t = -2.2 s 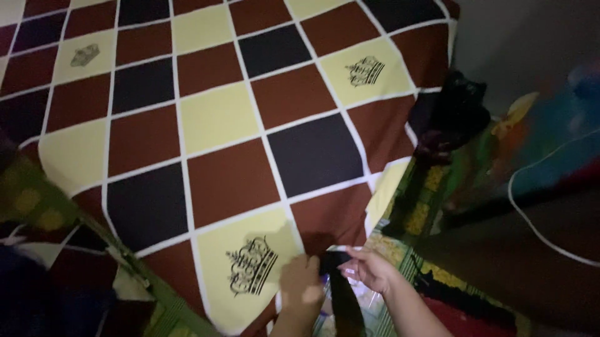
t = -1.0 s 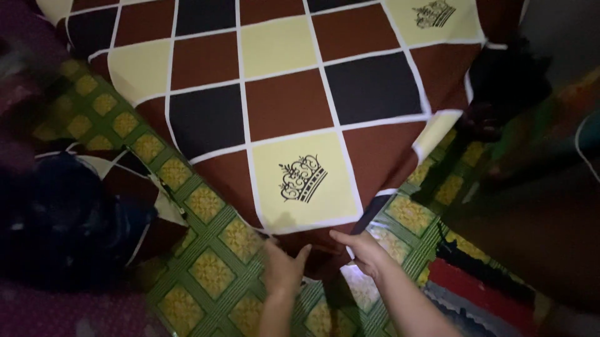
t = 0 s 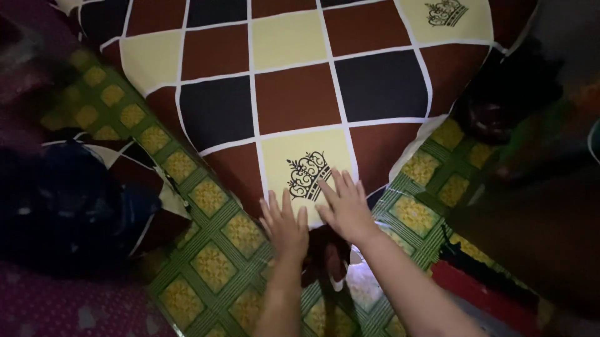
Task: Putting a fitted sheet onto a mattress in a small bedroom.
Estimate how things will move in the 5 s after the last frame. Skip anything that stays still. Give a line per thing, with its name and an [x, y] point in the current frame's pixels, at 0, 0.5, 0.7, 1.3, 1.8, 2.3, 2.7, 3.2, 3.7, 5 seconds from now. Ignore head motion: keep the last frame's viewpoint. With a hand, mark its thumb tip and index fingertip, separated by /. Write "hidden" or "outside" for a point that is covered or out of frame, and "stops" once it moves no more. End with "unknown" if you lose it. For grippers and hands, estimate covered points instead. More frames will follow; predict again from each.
checkered fitted sheet with crowns: [291, 80] [293, 84] [300, 85] [303, 100] [301, 101] [297, 21] stops
left hand: [304, 206]/[286, 186] [303, 250]/[286, 237] [299, 260]/[289, 258] [317, 252]/[303, 254] [317, 244]/[301, 234] [251, 215]/[232, 209] [275, 171]/[252, 152] [295, 176]/[261, 159] [291, 170]/[255, 152] outside
right hand: [324, 200]/[332, 174] [329, 249]/[350, 234] [331, 257]/[340, 250] [336, 260]/[339, 257] [295, 217]/[293, 200] [278, 196]/[277, 169] [310, 169]/[315, 139] [318, 176]/[324, 148] [320, 173]/[327, 140] outside

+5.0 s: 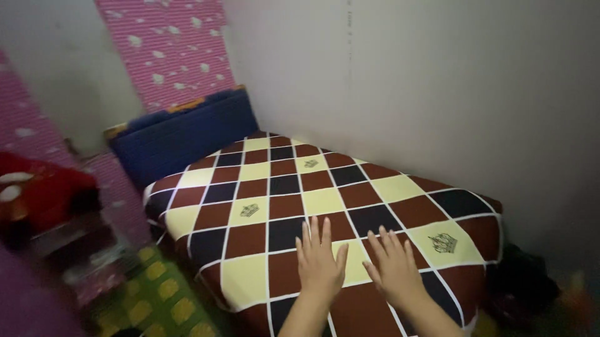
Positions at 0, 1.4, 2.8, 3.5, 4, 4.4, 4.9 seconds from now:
checkered fitted sheet with crowns: [314, 215] [314, 215] [314, 215] [363, 211] [358, 217] [354, 217] [361, 211]
left hand: [344, 245]/[323, 220] [446, 208]/[437, 187] [455, 241]/[452, 228] [448, 245]/[448, 231] [450, 234]/[448, 222] [449, 227]/[446, 223] [440, 233]/[437, 224]
right hand: [365, 264]/[371, 231] [445, 224]/[458, 202] [458, 254]/[457, 262] [450, 258]/[454, 261] [450, 248]/[452, 254] [453, 247]/[448, 250] [448, 238]/[446, 248]

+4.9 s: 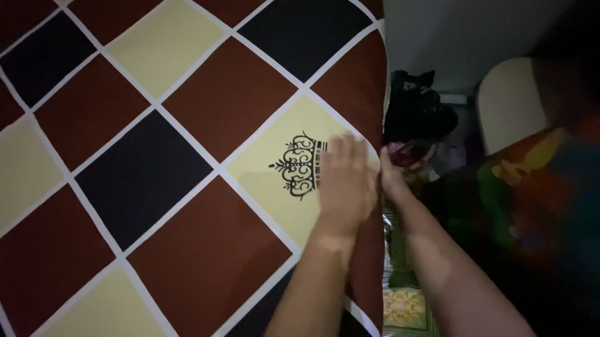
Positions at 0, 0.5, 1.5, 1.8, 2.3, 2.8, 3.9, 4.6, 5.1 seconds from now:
checkered fitted sheet with crowns: [187, 159] [187, 151] [187, 151] [187, 151] outside outside [162, 95] stops
left hand: [368, 165]/[357, 137] [326, 223]/[313, 195] outside outside outside outside outside unknown
right hand: [384, 140]/[380, 150] [372, 193]/[384, 164] outside outside outside outside outside unknown

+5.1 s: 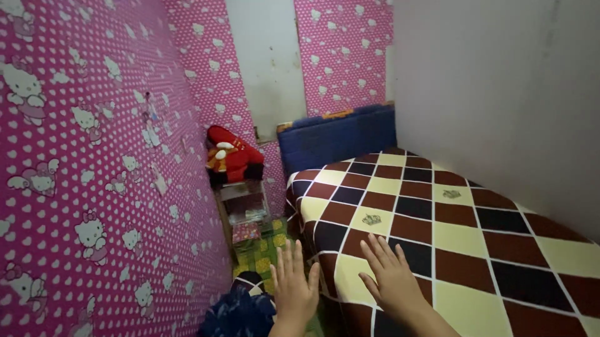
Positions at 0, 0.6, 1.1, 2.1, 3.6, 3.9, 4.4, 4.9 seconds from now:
left hand: [315, 265]/[295, 242] [300, 224]/[284, 206] [317, 207]/[305, 194] [344, 224]/[341, 221] [271, 197]/[262, 195] [268, 184]/[258, 182] [256, 155]/[244, 150] [245, 152]/[233, 147]
right hand: [361, 275]/[364, 242] [345, 236]/[347, 209] [345, 216]/[347, 197] [349, 246]/[352, 238] [310, 202]/[308, 186] [297, 183]/[295, 167] [280, 155]/[279, 140] [265, 154]/[263, 140]

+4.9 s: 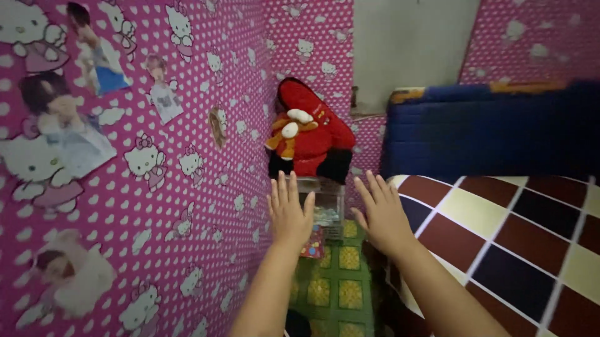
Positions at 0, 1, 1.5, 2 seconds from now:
left hand: [311, 195]/[290, 173] [293, 184]/[278, 174] [289, 186]/[275, 179] [278, 201]/[269, 197]
right hand: [355, 211]/[358, 178] [311, 187]/[306, 167] [302, 188]/[296, 172] [288, 204]/[284, 194]

